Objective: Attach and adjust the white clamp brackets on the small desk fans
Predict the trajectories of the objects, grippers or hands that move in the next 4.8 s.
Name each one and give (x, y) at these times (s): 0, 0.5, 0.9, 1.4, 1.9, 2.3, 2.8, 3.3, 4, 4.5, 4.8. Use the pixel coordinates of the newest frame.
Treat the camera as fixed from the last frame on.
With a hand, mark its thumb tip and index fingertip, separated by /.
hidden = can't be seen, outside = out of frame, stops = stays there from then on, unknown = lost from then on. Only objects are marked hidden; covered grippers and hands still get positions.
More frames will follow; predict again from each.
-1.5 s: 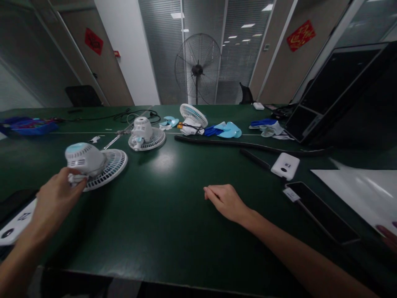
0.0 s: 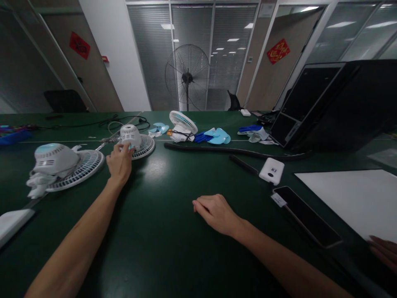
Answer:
white desk fan without cap: (134, 142) (135, 143) (134, 143) (155, 163) (200, 185) (202, 187) stops
white clamp bracket: (201, 237) (201, 237) (201, 237) (201, 237) (201, 237) (201, 237) (201, 237) (206, 234) (185, 236) (185, 219) (185, 219)
light blue knob screw: (127, 149) (127, 149) (127, 149) (127, 149) (127, 149) (146, 167) (183, 200) (227, 189) (212, 194) (209, 206) (201, 216)
left hand: (133, 150)/(130, 144) (138, 147)/(134, 144) (133, 151)/(129, 146) (152, 177)/(148, 174) (178, 210)/(183, 204) (171, 160)/(178, 155) (174, 208)/(185, 198) (208, 246)/(214, 232) (190, 234)/(184, 230) (187, 217)/(184, 217) (184, 215)/(185, 213)
right hand: (194, 203)/(195, 214) (195, 203)/(196, 214) (195, 203)/(196, 213) (205, 189)/(200, 183) (207, 215)/(197, 205) (217, 210)/(208, 203) (201, 231)/(199, 231) (225, 195)/(224, 185) (211, 200)/(210, 191) (206, 213)/(202, 201) (200, 222)/(192, 210)

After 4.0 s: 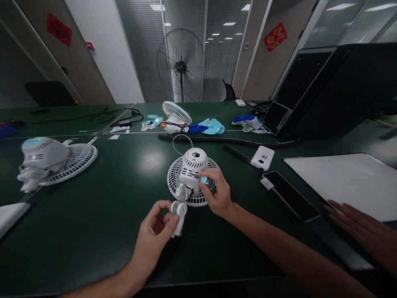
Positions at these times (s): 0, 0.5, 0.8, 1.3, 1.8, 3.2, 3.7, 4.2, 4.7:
white clamp bracket: (178, 217) (178, 202) (178, 202) (177, 201) stops
light blue knob screw: (204, 180) (202, 192) (195, 200) (193, 193) hidden (184, 197) stops
left hand: (182, 214)/(178, 212) (180, 200)/(177, 201) (177, 199)/(179, 198) (174, 198)/(178, 195) (176, 198)/(177, 191) (183, 204)/(176, 196) stops
right hand: (202, 184)/(201, 176) (198, 196)/(193, 185) (192, 205)/(184, 194) (191, 199)/(187, 188) (188, 199)/(179, 187) (194, 202)/(187, 198) stops

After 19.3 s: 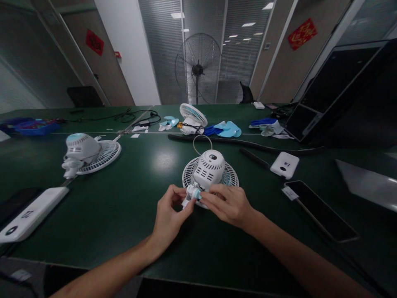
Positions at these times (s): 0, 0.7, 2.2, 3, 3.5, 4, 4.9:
white desk fan with blue cap: (90, 153) (90, 153) (90, 153) (91, 152) (92, 151) (92, 152) (176, 177)
white desk fan without cap: (210, 174) (210, 174) (145, 135) stops
white clamp bracket: (189, 195) (189, 195) (132, 141) stops
light blue knob screw: (197, 194) (198, 193) (137, 141) stops
left hand: (194, 200)/(188, 196) (194, 201)/(189, 196) (133, 143)/(127, 136) (92, 159)/(84, 156) (101, 154)/(91, 152) (96, 159)/(88, 155) (178, 197)/(178, 201)
right hand: (206, 201)/(202, 194) (206, 200)/(204, 195) (209, 192)/(213, 198) (208, 193)/(211, 200) (207, 193)/(210, 200) (207, 193)/(210, 200) (209, 195)/(205, 192)

